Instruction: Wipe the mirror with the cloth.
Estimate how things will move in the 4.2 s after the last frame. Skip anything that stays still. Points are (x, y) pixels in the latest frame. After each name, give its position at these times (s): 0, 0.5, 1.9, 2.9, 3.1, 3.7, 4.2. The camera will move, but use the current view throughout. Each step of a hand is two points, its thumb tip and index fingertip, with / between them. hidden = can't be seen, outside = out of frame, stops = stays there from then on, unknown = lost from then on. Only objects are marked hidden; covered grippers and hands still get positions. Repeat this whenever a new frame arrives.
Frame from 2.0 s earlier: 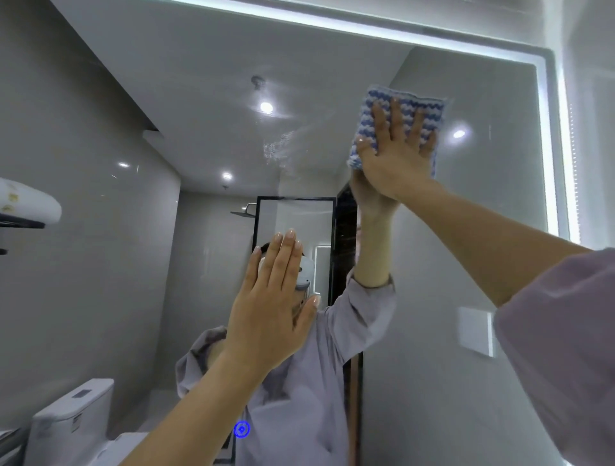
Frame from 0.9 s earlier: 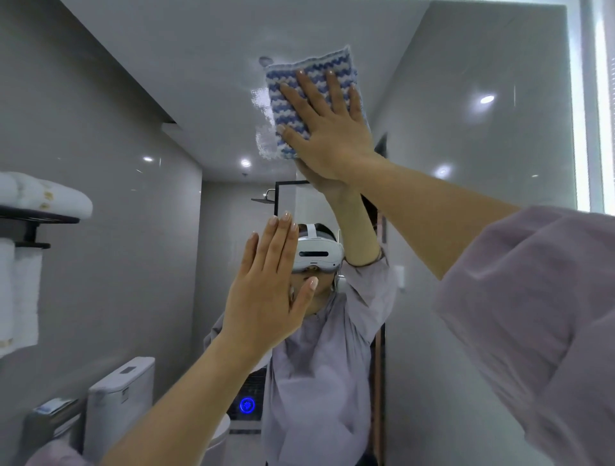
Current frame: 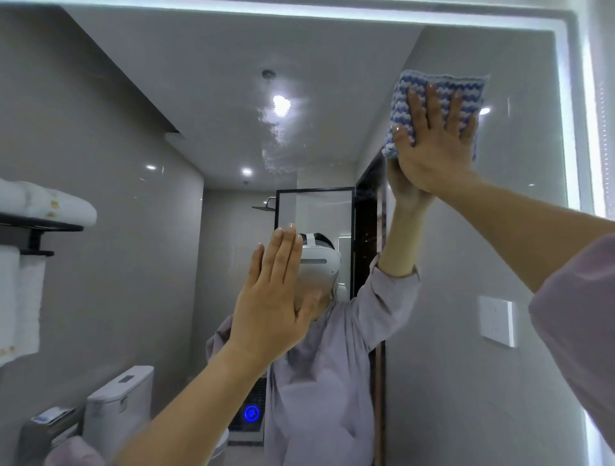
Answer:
blue and white striped cloth: (435, 117) (295, 141) (470, 149) (465, 234) (509, 213) (567, 201) (409, 208)
right hand: (398, 127)/(416, 91) (260, 166)/(265, 120) (439, 162)/(449, 125) (438, 260)/(447, 215) (476, 234)/(484, 191) (528, 212)/(545, 177) (372, 234)/(383, 189)

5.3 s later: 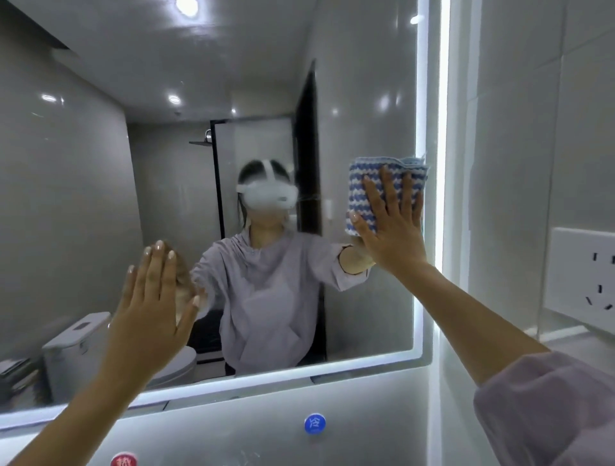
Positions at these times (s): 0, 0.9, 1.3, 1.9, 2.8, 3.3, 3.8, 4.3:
blue and white striped cloth: (386, 198) (336, 290) (289, 319) (359, 312) (377, 334) (278, 363) (282, 361) (347, 337)
left hand: (196, 296)/(166, 256) (215, 327)/(195, 291) (220, 323)/(194, 288) (216, 330)/(190, 288) (228, 330)/(191, 287) stops
right hand: (353, 217)/(371, 178) (309, 304)/(327, 268) (263, 347)/(268, 310) (340, 334)/(343, 298) (347, 351)/(370, 316) (250, 397)/(259, 355) (263, 390)/(263, 353) (331, 362)/(328, 328)

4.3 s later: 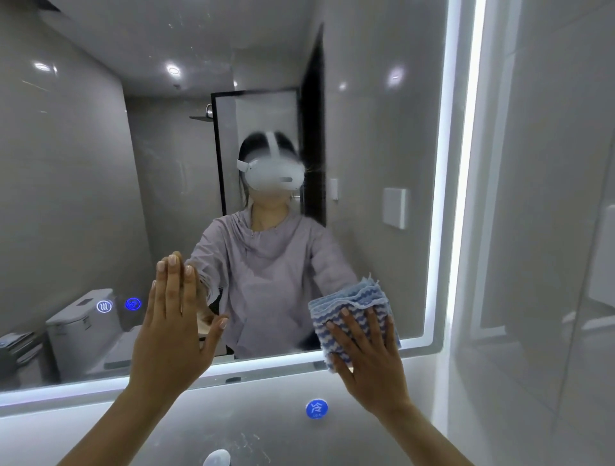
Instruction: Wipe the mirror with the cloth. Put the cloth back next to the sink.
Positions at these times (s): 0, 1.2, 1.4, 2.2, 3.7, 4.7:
blue and white striped cloth: (354, 323) (376, 283) (321, 269) (363, 245) (311, 266) outside
left hand: (223, 312)/(185, 265) (226, 309)/(188, 266) (224, 311)/(188, 268) (223, 310)/(187, 267) (225, 309)/(190, 269) outside
right hand: (336, 348)/(334, 312) (338, 299)/(364, 262) (290, 290)/(300, 248) (337, 267)/(344, 226) (296, 301)/(292, 261) outside

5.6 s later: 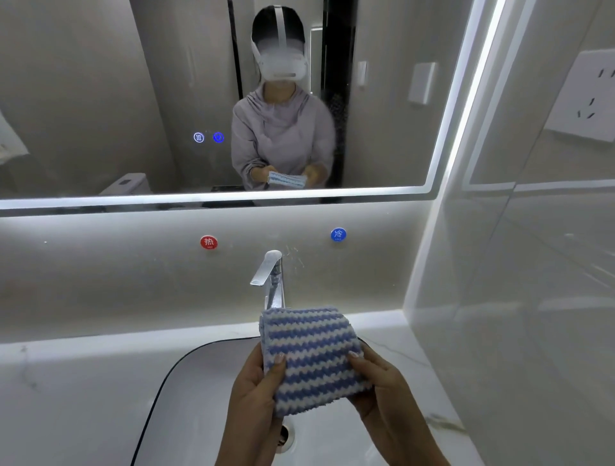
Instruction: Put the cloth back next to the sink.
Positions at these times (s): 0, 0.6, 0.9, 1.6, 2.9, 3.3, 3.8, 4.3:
blue and white striped cloth: (313, 360) (304, 361) (325, 351) (403, 331) (398, 358) (397, 361) (396, 361) (395, 356)
left hand: (282, 354)/(285, 334) (274, 352)/(282, 339) (296, 345)/(300, 331) (378, 325)/(374, 313) (381, 353)/(376, 350) (378, 360)/(373, 356) (399, 376)/(374, 355) (401, 365)/(377, 347)
right hand: (341, 359)/(330, 344) (336, 347)/(326, 339) (355, 337)/(345, 330) (426, 320)/(417, 311) (412, 355)/(403, 349) (416, 361)/(411, 345) (408, 370)/(412, 348) (401, 391)/(413, 370)

